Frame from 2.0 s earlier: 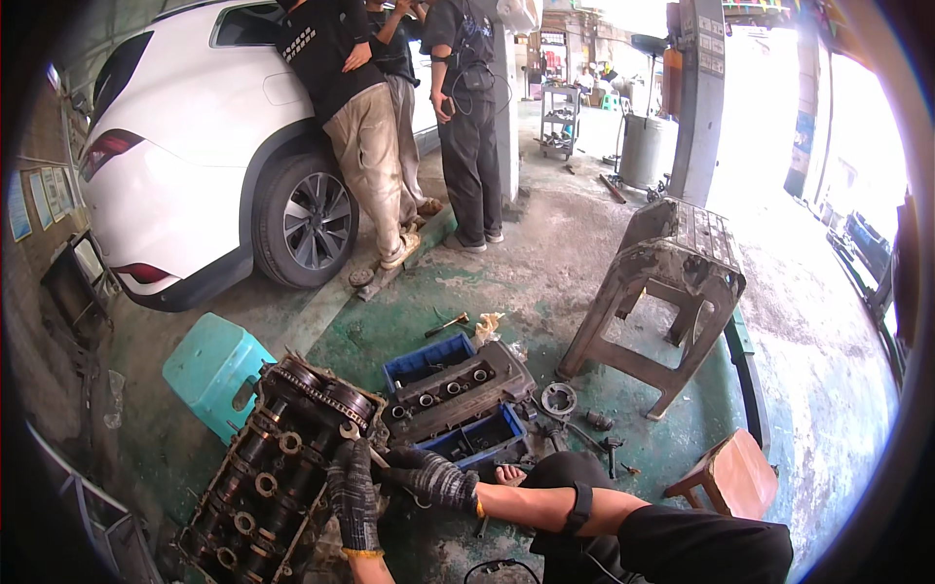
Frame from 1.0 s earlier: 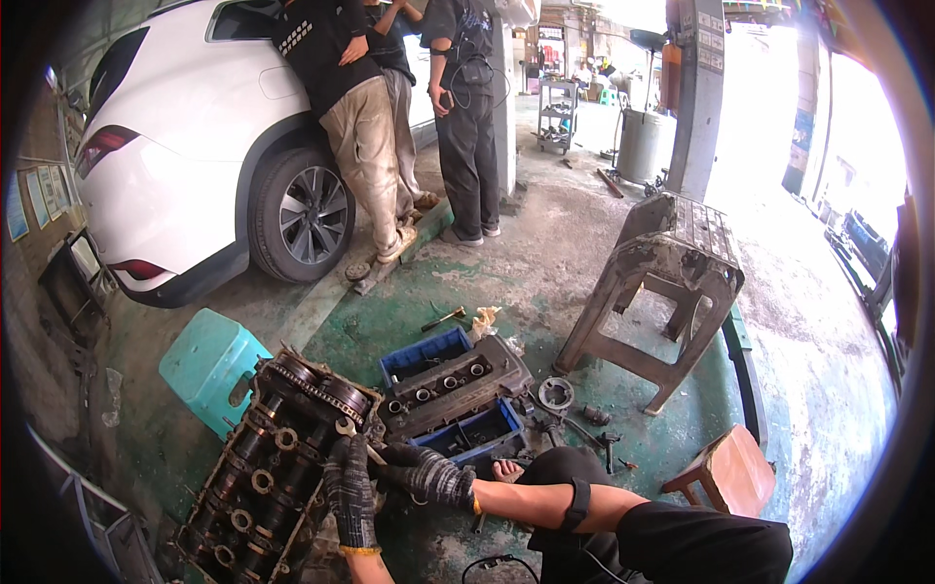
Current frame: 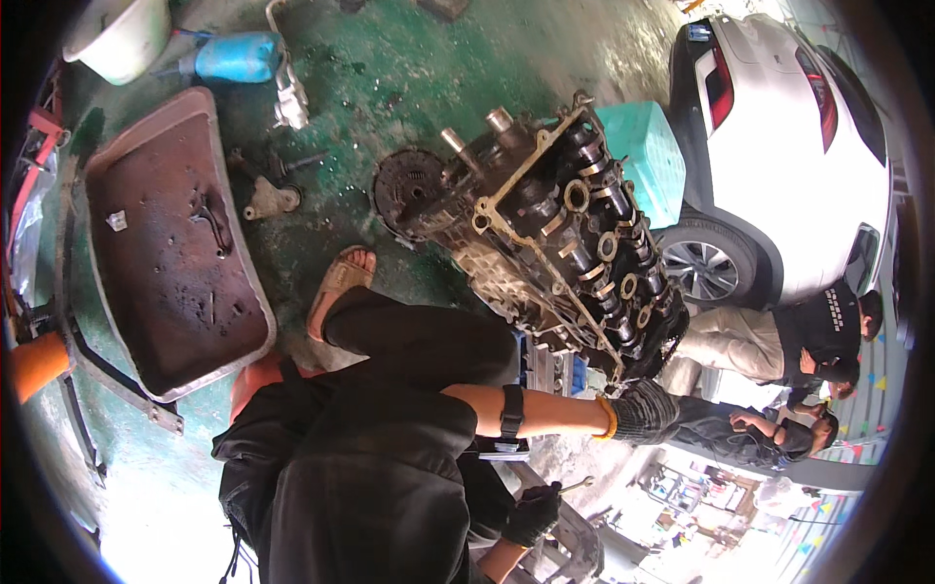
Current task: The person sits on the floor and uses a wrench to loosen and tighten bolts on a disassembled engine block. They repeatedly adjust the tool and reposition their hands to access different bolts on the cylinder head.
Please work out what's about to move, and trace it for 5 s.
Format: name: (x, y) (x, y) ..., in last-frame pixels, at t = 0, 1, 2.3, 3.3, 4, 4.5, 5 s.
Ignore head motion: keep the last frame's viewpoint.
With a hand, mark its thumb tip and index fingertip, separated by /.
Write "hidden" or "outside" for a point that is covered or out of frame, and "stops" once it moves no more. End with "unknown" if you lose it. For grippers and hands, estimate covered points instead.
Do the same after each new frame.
metal combination wrench: (562, 489) (543, 486) (588, 384) (600, 348) (595, 344) (593, 404) (578, 400)
left hand: (674, 419)/(651, 402) (684, 400)/(658, 389) (586, 381)/(594, 367) (595, 347)/(594, 332) (596, 350)/(600, 332) (589, 362)/(591, 351) (582, 374)/(585, 358)
right hand: (549, 484)/(539, 489) (539, 477)/(526, 488) (598, 380)/(595, 371) (604, 351)/(589, 336) (600, 344)/(589, 333) (600, 400)/(595, 395) (596, 394)/(584, 386)

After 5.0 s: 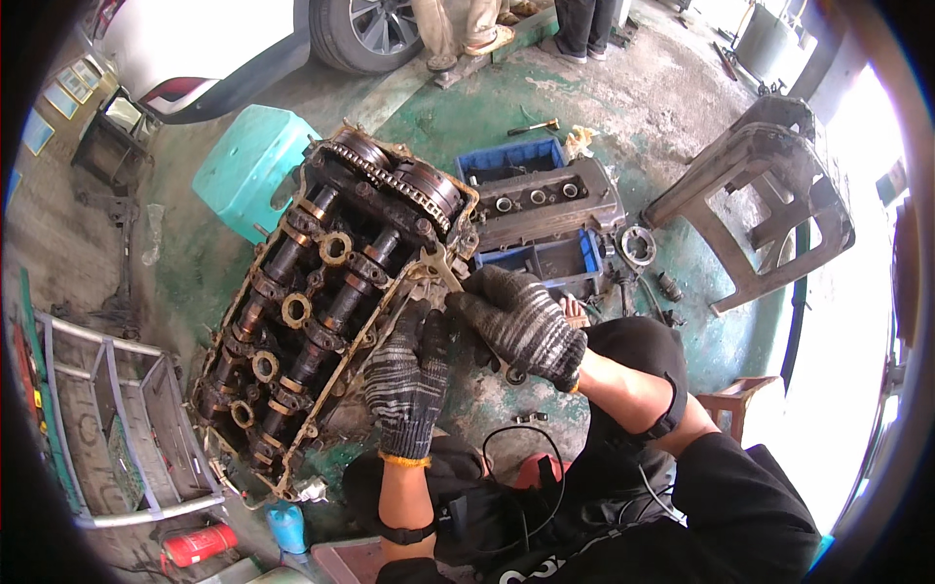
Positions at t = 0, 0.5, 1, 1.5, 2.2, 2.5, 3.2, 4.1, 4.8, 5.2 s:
metal combination wrench: (475, 317) (435, 310) (413, 311) (513, 272) (460, 301) (424, 308) (426, 302) (458, 317) (410, 303) (489, 278)
left hand: (434, 319)/(420, 304) (425, 331)/(423, 313) (378, 337)/(387, 304) (353, 313)/(406, 283) (340, 343)/(313, 304) (323, 363)/(281, 326) (307, 353)/(287, 317) (322, 342)/(300, 311) (332, 346)/(305, 316) (334, 344)/(308, 314)
right hand: (460, 297)/(459, 300) (424, 284)/(421, 291) (401, 281)/(401, 282) (493, 258)/(479, 255) (429, 274)/(426, 278) (410, 277)/(405, 274) (413, 262)/(404, 264) (428, 289)/(421, 293) (403, 256)/(386, 265) (457, 256)/(454, 249)

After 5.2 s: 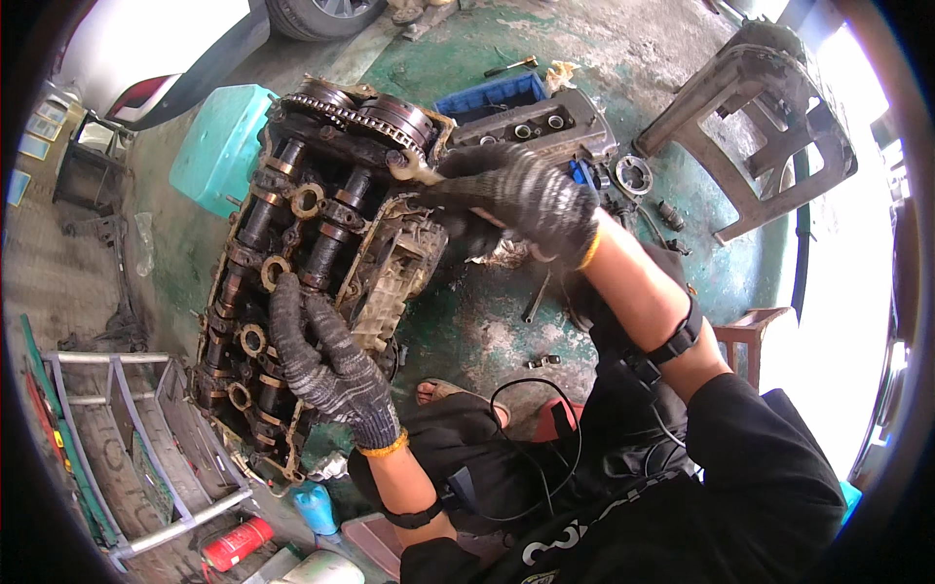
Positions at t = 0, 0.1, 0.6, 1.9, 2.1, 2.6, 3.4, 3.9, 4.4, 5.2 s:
metal combination wrench: (475, 207) (514, 186) (429, 254) (474, 218) (494, 284) (462, 297) (391, 263) (378, 249) (461, 213) (378, 261)
left hand: (315, 302)/(285, 275) (314, 301)/(285, 276) (323, 298)/(292, 271) (320, 282)/(289, 257) (351, 275)/(345, 252) (318, 265)/(330, 244) (275, 331)/(280, 295) (278, 328)/(288, 293) (286, 307)/(295, 278) (298, 311)/(302, 284)
right hand: (435, 186)/(433, 182) (462, 155)/(458, 159) (394, 208)/(385, 223) (427, 197)/(408, 193) (453, 266)/(421, 277) (461, 309)/(431, 268) (381, 262)/(383, 257) (364, 248)/(369, 251) (447, 229)/(440, 211) (361, 269)/(362, 268)

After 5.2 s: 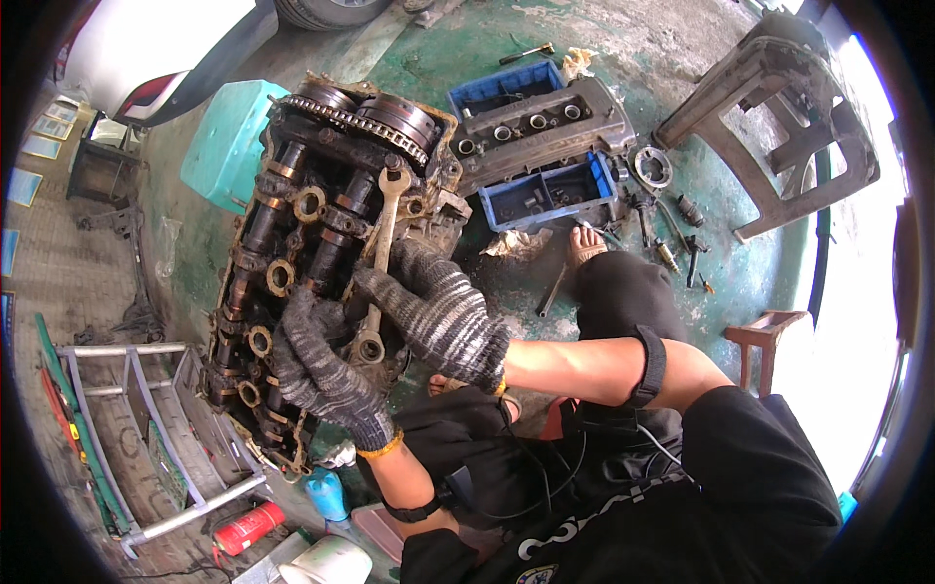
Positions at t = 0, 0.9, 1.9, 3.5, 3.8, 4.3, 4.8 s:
metal combination wrench: (381, 264) (402, 257) (397, 258) (404, 285) (387, 245) (368, 246) (361, 247)
left hand: (301, 317)/(306, 288) (292, 307)/(271, 291) (297, 302)/(279, 292) stops
right hand: (364, 274)/(366, 271) (383, 248)/(380, 259) (384, 246)/(395, 248) (384, 275)/(385, 261) (369, 243)/(377, 240) (352, 240)/(357, 242) (347, 239)/(349, 243)

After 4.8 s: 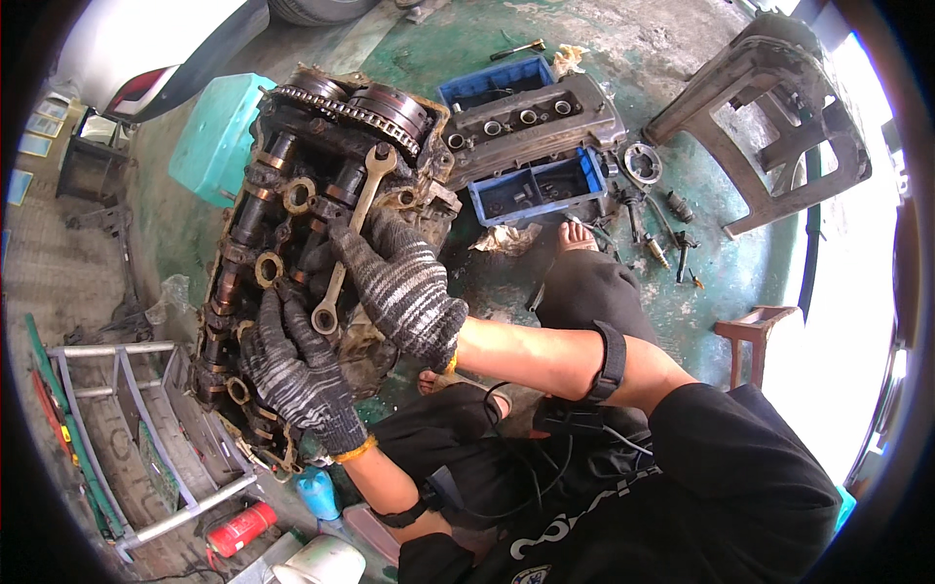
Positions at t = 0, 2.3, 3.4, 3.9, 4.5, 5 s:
metal combination wrench: (352, 238) (377, 242) (439, 221) (437, 224) (379, 251) (364, 241)
right hand: (339, 230)/(340, 234) (368, 237)/(361, 243) (411, 212)/(406, 215) (415, 216)/(415, 210) (364, 236)/(374, 243) (352, 224)/(354, 222)

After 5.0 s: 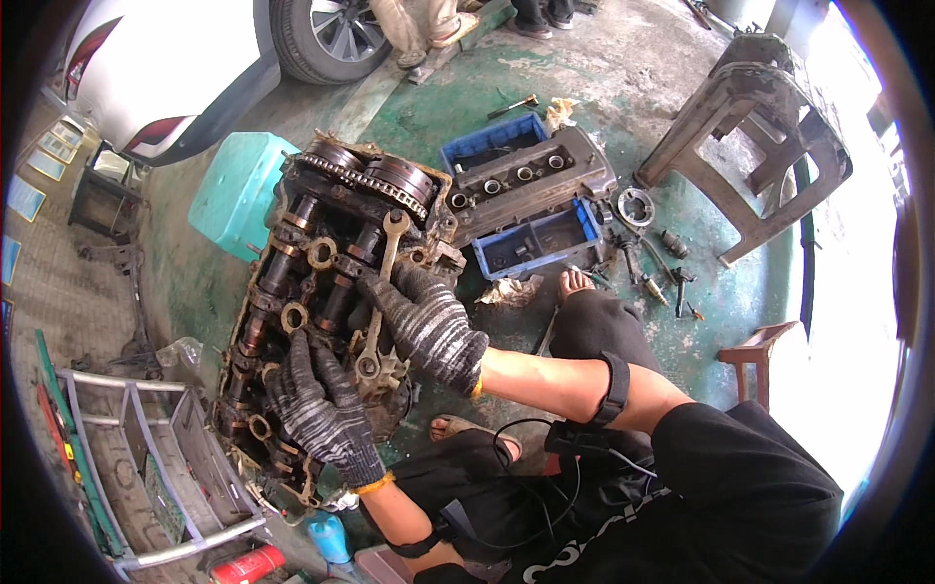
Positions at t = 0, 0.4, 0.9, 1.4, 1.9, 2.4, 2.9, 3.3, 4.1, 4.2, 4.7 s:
metal combination wrench: (381, 293) (424, 291) (497, 246) (436, 302) (419, 295) (391, 296) (387, 295) (430, 289) (422, 300) (408, 310) (381, 294)
right hand: (371, 278)/(371, 277) (398, 268)/(396, 280) (469, 227)/(464, 232) (422, 282)/(419, 284) (404, 275)/(399, 276) (378, 279)/(378, 277) (372, 278)/(371, 272) (408, 264)/(409, 262) (404, 278)/(400, 278) (395, 285)/(389, 282) (376, 263)/(379, 263)

